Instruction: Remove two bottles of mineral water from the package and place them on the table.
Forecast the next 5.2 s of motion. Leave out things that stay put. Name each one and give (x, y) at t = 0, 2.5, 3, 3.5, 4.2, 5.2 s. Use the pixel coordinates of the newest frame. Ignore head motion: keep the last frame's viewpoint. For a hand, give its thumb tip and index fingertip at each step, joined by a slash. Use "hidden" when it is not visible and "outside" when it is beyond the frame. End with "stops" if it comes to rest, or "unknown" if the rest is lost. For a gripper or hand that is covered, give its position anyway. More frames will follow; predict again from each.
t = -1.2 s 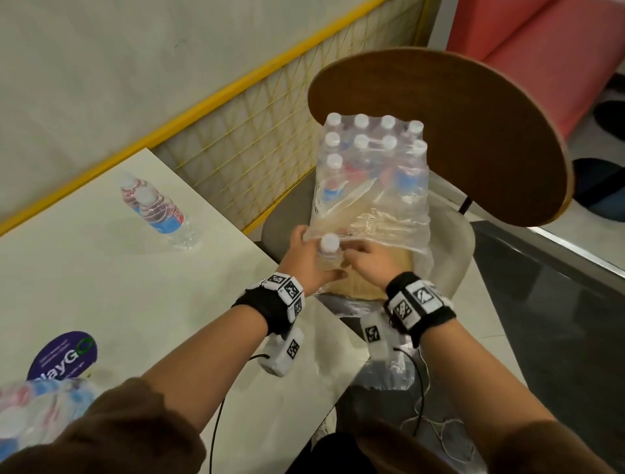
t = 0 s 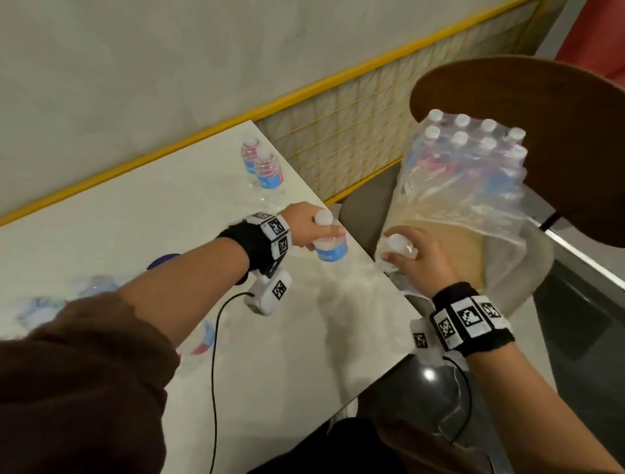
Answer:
small water bottle with white cap: (330, 239) hidden hidden (227, 282) stops
small water bottle with white cap: (395, 252) hidden hidden hidden hidden (263, 306)
small water bottle with white cap: (481, 161) (491, 176) (417, 221) (410, 233) (317, 238) (191, 329)
small water bottle with white cap: (508, 173) (508, 173) (508, 173) (502, 165) (396, 257) (202, 376)
left hand: (350, 230)/(335, 233) (412, 223)/(421, 196) (423, 246)/(424, 226) (418, 250)/(414, 227) (334, 254)/(326, 231) (90, 287)/(91, 261)
right hand: (383, 256)/(384, 238) (461, 188)/(470, 178) (418, 219)/(417, 211) (467, 216)/(468, 204) (382, 277)/(390, 252) (228, 402)/(236, 341)

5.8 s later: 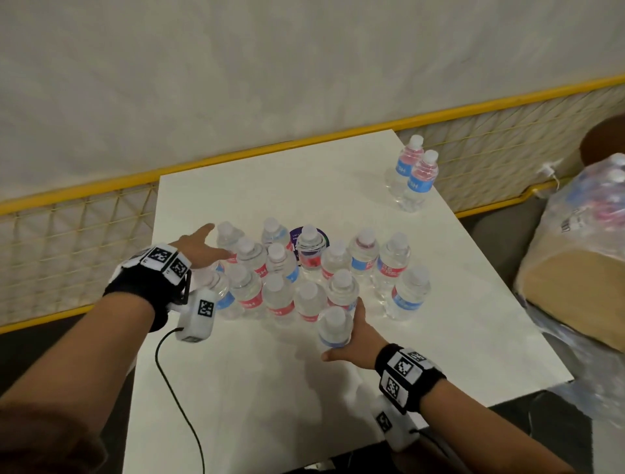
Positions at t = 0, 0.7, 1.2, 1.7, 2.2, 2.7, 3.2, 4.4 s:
small water bottle with white cap: (408, 293) (408, 293) (408, 293) (408, 293) (408, 293) (392, 291) (345, 291) (341, 289)
small water bottle with white cap: (342, 291) (342, 291) (342, 291) (342, 291) (342, 291) (343, 290) (313, 292) (308, 289)
small water bottle with white cap: (334, 329) (324, 318) (300, 310) (260, 301) (264, 291) stops
left hand: (230, 254)/(210, 223) (207, 305)/(213, 299) (255, 318)/(255, 317) (240, 293)/(221, 293) (291, 317)/(279, 325) (366, 312)/(331, 288) (335, 304)/(310, 304) (397, 306)/(373, 262)
right hand: (321, 354)/(358, 291) (315, 346)/(339, 333) (281, 332)/(312, 306) (250, 325)/(285, 293) (361, 341)/(374, 346) (375, 312)/(398, 288) (336, 314)/(356, 282) (441, 310)/(462, 295)

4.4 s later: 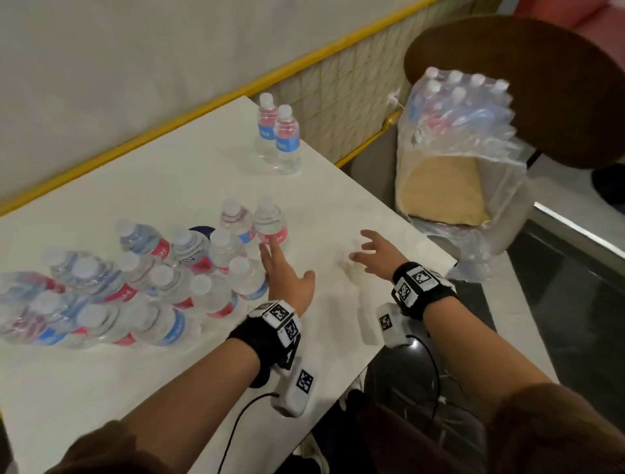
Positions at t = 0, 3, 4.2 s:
small water bottle with white cap: (452, 108) (398, 149) (286, 295)
small water bottle with white cap: (428, 102) (447, 150) (200, 345)
left hand: (308, 269)/(269, 238) (403, 165)/(385, 145) (281, 281)/(310, 272)
right hand: (347, 255)/(360, 233) (436, 170)/(440, 162) (207, 361)/(212, 350)

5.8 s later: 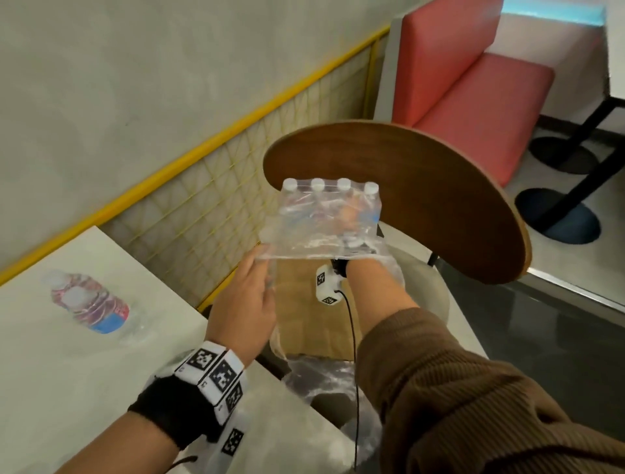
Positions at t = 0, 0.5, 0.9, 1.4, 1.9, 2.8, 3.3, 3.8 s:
small water bottle with white cap: (342, 234) (342, 262) (309, 307) (297, 294) (284, 311) outside hidden hidden
small water bottle with white cap: (369, 206) (369, 206) (369, 206) (370, 206) (345, 270) outside outside outside
clear plastic bottle package with cardboard base: (322, 259) (333, 267) (333, 272) (327, 267) (328, 276) (320, 310) stops
left hand: (272, 282)/(277, 249) (312, 316)/(308, 279) (314, 315)/(307, 280) (310, 308)/(303, 275) (316, 321)/(300, 305) outside outside outside

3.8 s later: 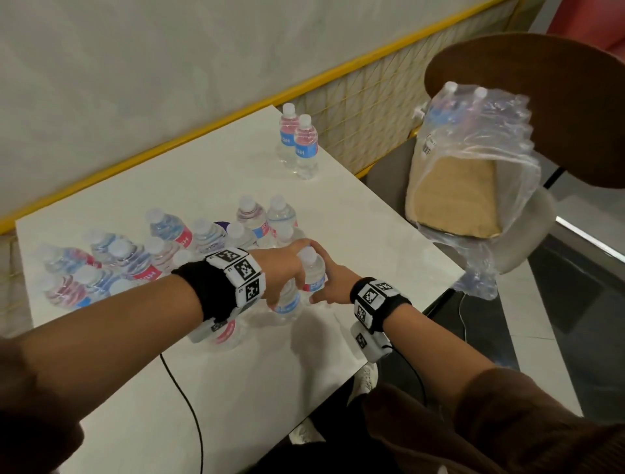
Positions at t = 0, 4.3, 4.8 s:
small water bottle with white cap: (474, 109) (414, 180) (417, 199)
small water bottle with white cap: (442, 106) (440, 196) (443, 189)
left hand: (274, 303)/(300, 284) (445, 162)/(430, 167) (451, 181)/(452, 160)
right hand: (311, 301)/(311, 239) (438, 186)/(434, 191) (440, 189)/(444, 173)

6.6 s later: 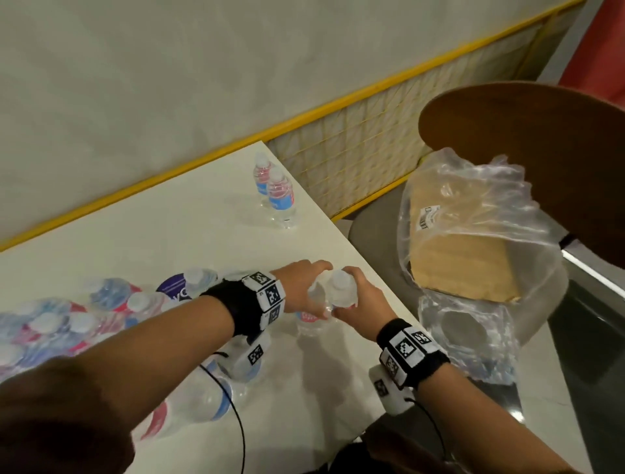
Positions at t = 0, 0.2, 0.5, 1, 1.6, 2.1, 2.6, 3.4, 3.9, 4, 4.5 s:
small water bottle with white cap: (314, 301) (309, 314) (309, 278) (304, 217) (295, 216) (290, 207) (293, 213) (293, 210) stops
small water bottle with white cap: (339, 292) (336, 307) (338, 285) (329, 238) (323, 230) (320, 229) (318, 230) stops
left hand: (329, 315)/(328, 269) (306, 328)/(299, 312) (319, 287)/(308, 271) (320, 211)/(295, 212) (308, 234)/(289, 216) (304, 213)/(280, 204) (299, 242)/(276, 224) (307, 229)/(292, 221) (307, 235)/(296, 223) (306, 235)/(296, 225) (302, 238)/(290, 221)
right hand: (330, 310)/(339, 273) (331, 329)/(333, 290) (330, 302)/(345, 266) (316, 261)/(334, 228) (316, 250)/(334, 226) (306, 240)/(327, 220) (305, 246)/(327, 223) (307, 245)/(327, 221) (305, 244)/(324, 221) (306, 246)/(324, 221) (312, 247)/(327, 223)

